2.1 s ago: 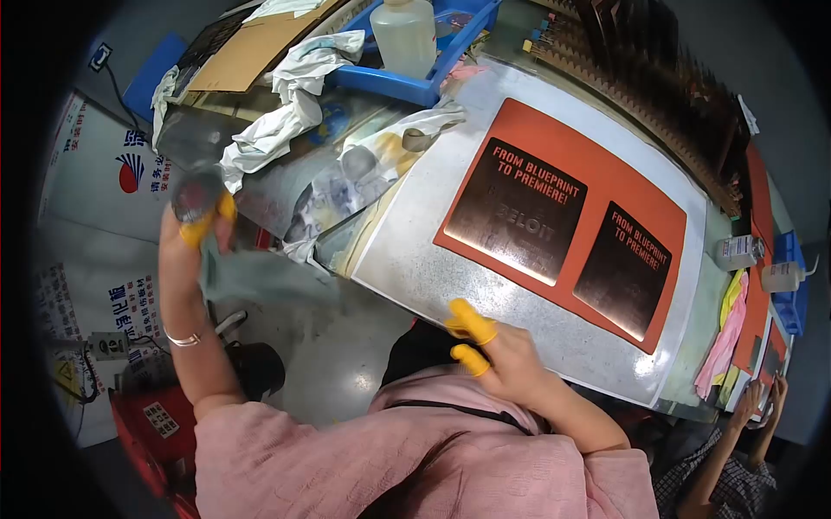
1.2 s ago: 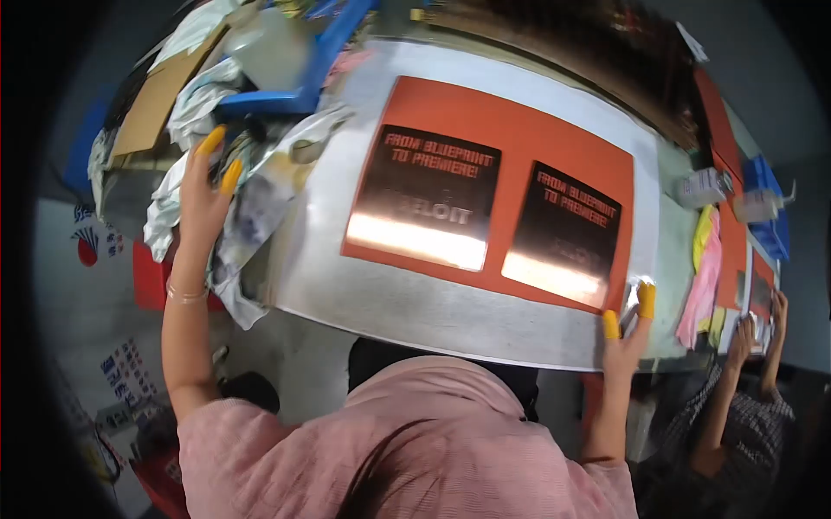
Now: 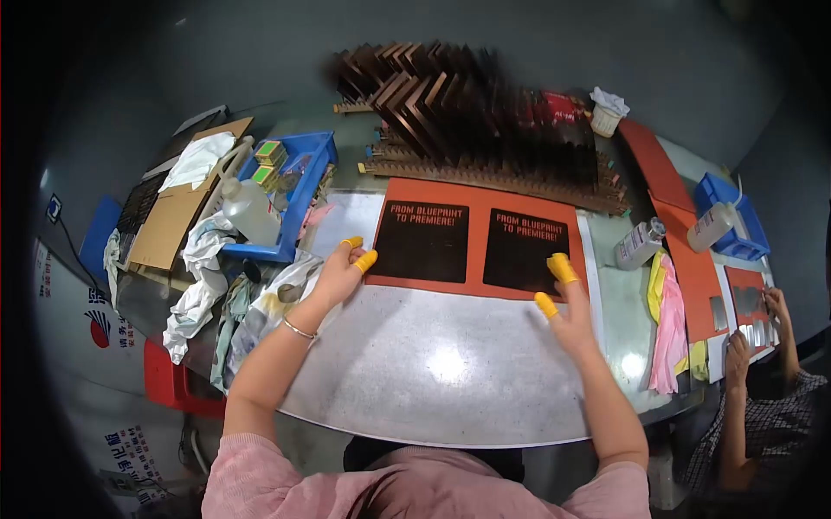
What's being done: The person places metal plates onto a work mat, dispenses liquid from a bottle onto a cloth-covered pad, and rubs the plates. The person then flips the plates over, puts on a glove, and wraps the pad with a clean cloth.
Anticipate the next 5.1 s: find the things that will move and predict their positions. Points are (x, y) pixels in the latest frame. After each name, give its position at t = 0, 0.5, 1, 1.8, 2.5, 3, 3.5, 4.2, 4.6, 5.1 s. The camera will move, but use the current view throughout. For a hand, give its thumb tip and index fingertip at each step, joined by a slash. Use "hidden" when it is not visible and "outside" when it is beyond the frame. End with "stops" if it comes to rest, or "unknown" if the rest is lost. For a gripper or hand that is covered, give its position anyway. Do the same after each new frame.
red rubber mat: (476, 240) (471, 231) (471, 231) (471, 231) (471, 231) (471, 231) (477, 237) (485, 223) (473, 220) (450, 228)
copper plate with lettering: (422, 241) (422, 241) (378, 282) (374, 351) stops
copper plate with lettering: (526, 252) (534, 256) (534, 256) (527, 254) (520, 252) (495, 267) (507, 372) (497, 368) stops
left hand: (369, 258)/(363, 247) (364, 239)/(368, 244) (332, 268)/(330, 281) (497, 273)/(481, 257) (475, 248)/(470, 246) (489, 296)/(479, 302) (533, 348)/(517, 337) (391, 249)/(393, 222) (362, 252)/(358, 240) (243, 379)/(313, 358)
right hand: (539, 296)/(558, 258) (472, 250)/(482, 228) (457, 319)/(453, 299) (615, 273)/(605, 256) (593, 269)/(580, 259) (584, 317)/(582, 296) (573, 296)/(579, 269) (565, 270)/(567, 246) (577, 264)/(583, 244) (511, 317)/(517, 276)

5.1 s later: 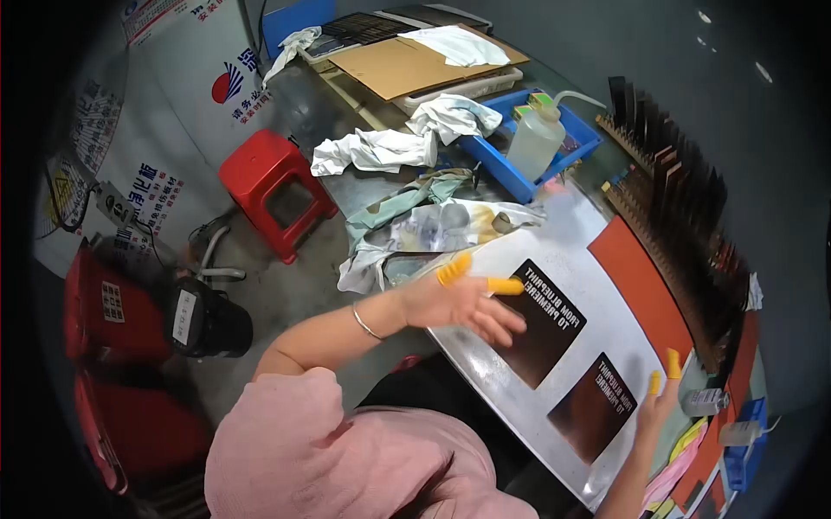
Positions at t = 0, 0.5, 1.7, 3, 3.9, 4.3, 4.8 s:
stained green cloth over pad: (405, 199) (405, 199) (405, 199) (405, 199) (405, 199) (417, 192) (327, 138)
white rag with purple and yellow stains: (435, 231) (435, 231) (435, 231) (443, 231) (438, 225) (425, 237) (393, 194)
left hand: (484, 269)/(529, 300) (476, 396)/(529, 407) (487, 411)/(498, 387) (457, 255)/(477, 217) (451, 212)/(452, 191) (465, 172)/(456, 168) (347, 127)/(357, 126)
right hand: (643, 380)/(664, 357) (517, 421)/(525, 406) (464, 423)/(455, 420) (585, 151)/(579, 139) (487, 217)/(486, 200) (456, 237)/(464, 209) (431, 183)/(449, 173)

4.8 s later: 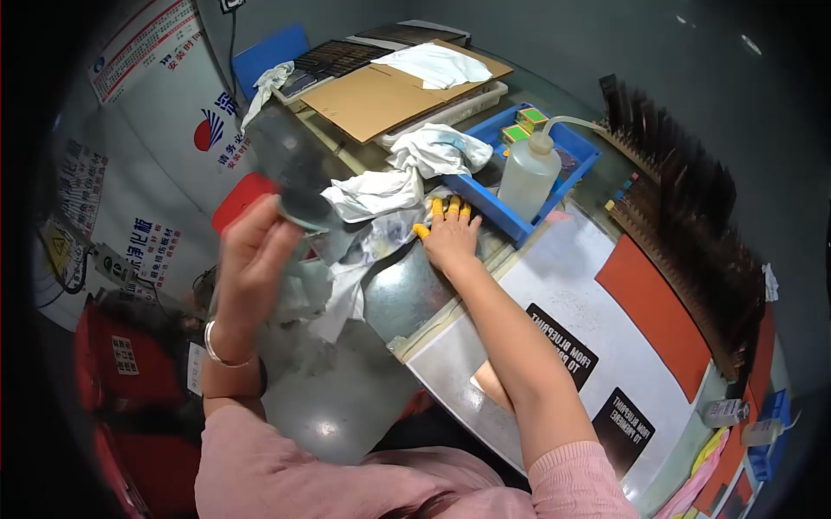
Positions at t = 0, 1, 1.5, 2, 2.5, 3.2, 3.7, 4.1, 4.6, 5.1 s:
stained green cloth over pad: (292, 214) (429, 270) stops
white cotton glove: hidden hidden hidden hidden hidden (382, 437) (587, 443) (641, 435) (656, 448) (672, 468)
left hand: (299, 220)/(311, 213) (348, 374)/(345, 371) (425, 371)/(421, 366) (492, 317)/(489, 313) (510, 304)/(511, 304) (418, 415)/(417, 419) (584, 414)/(599, 419) (630, 413)/(634, 414) (641, 455)/(673, 433) (665, 437)/(649, 449)
right hand: (420, 231)/(439, 215) (504, 393)/(490, 378) (424, 401)/(400, 378) (428, 406)/(411, 382) (421, 405)/(414, 386) (427, 410)/(414, 383) (598, 456)/(595, 446) (674, 454)/(666, 447) (675, 439)/(661, 435) (668, 448)/(665, 443)

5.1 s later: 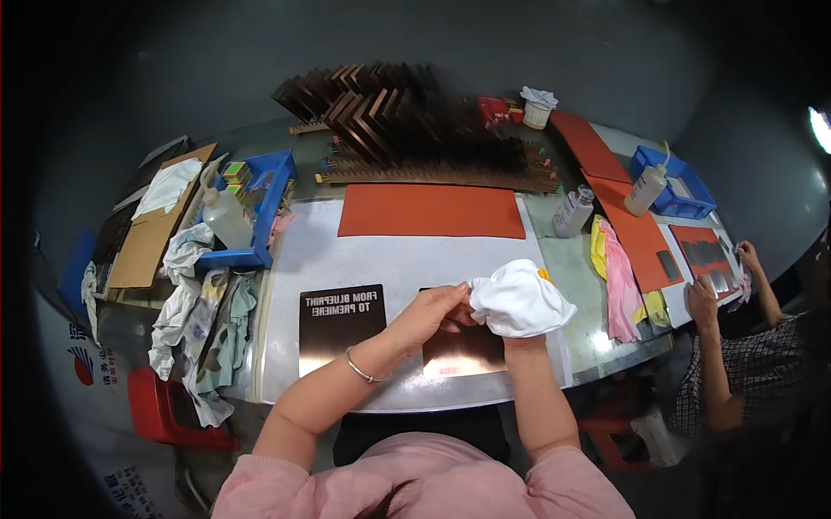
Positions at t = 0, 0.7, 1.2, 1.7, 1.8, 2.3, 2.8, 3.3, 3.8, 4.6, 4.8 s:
white cotton glove: (519, 300) (496, 272) (500, 307) (500, 312) (490, 319) (475, 242) (392, 246) (424, 301) (406, 276) (330, 266) (342, 279)
left hand: (463, 287)/(475, 307) (412, 248)/(406, 259) (477, 312)/(499, 299) (464, 340)/(466, 335) (456, 343)/(456, 336) (462, 269)/(473, 257) (415, 253)/(433, 227) (447, 295)/(462, 267) (444, 290)/(463, 268) (345, 274)/(351, 237) (345, 278)/(357, 254)
right hand: (488, 290)/(485, 289) (553, 250)/(541, 254) (494, 261)/(488, 285) (481, 269)/(494, 290) (477, 267)/(491, 292) (436, 257)/(446, 259) (449, 304)/(442, 299) (465, 279)/(454, 278) (498, 271)/(484, 261) (375, 315)/(390, 265) (365, 304)/(372, 287)

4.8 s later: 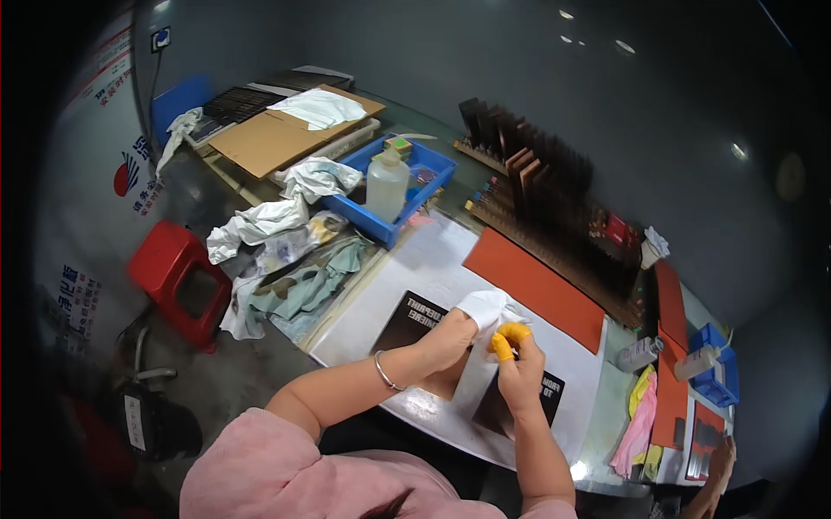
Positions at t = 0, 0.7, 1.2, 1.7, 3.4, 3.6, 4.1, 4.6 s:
white cotton glove: (484, 311) (489, 327) (504, 310) (510, 297) (521, 274) (520, 281) hidden hidden
left hand: (492, 313)/(508, 301) (494, 302)/(512, 319) (534, 344)/(549, 345) (535, 323)/(559, 311) (551, 234)/(579, 269) (549, 243)/(571, 253) (551, 248)/(533, 205) (567, 286)/(545, 225)
right hand: (492, 342)/(503, 332) (444, 349)/(450, 346) (467, 366)/(472, 360) (458, 366)/(465, 357) (463, 341)/(467, 336) (463, 342)/(469, 337) (501, 324)/(515, 319) (493, 339)/(492, 354)

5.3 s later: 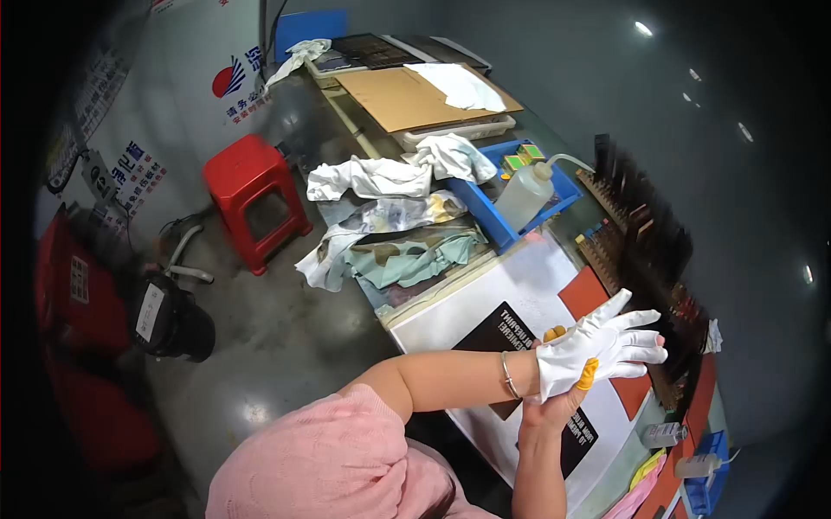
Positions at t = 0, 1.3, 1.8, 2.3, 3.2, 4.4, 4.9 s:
round pad wrapped in white cloth: (367, 178) (369, 155) (424, 213) (540, 428) (551, 441) (597, 444) (573, 439)
left hand: (622, 290)/(657, 315) (385, 139)/(395, 131) (429, 187)/(462, 159) (554, 421)/(548, 423) (558, 452)/(573, 430) (587, 402)/(593, 354) (596, 440)/(609, 419)
right hand: (594, 363)/(573, 331) (557, 439)/(547, 431) (560, 407)/(566, 362) (546, 431)/(558, 399) (560, 475)/(588, 440) (639, 422)/(628, 435) (615, 431)/(604, 427)

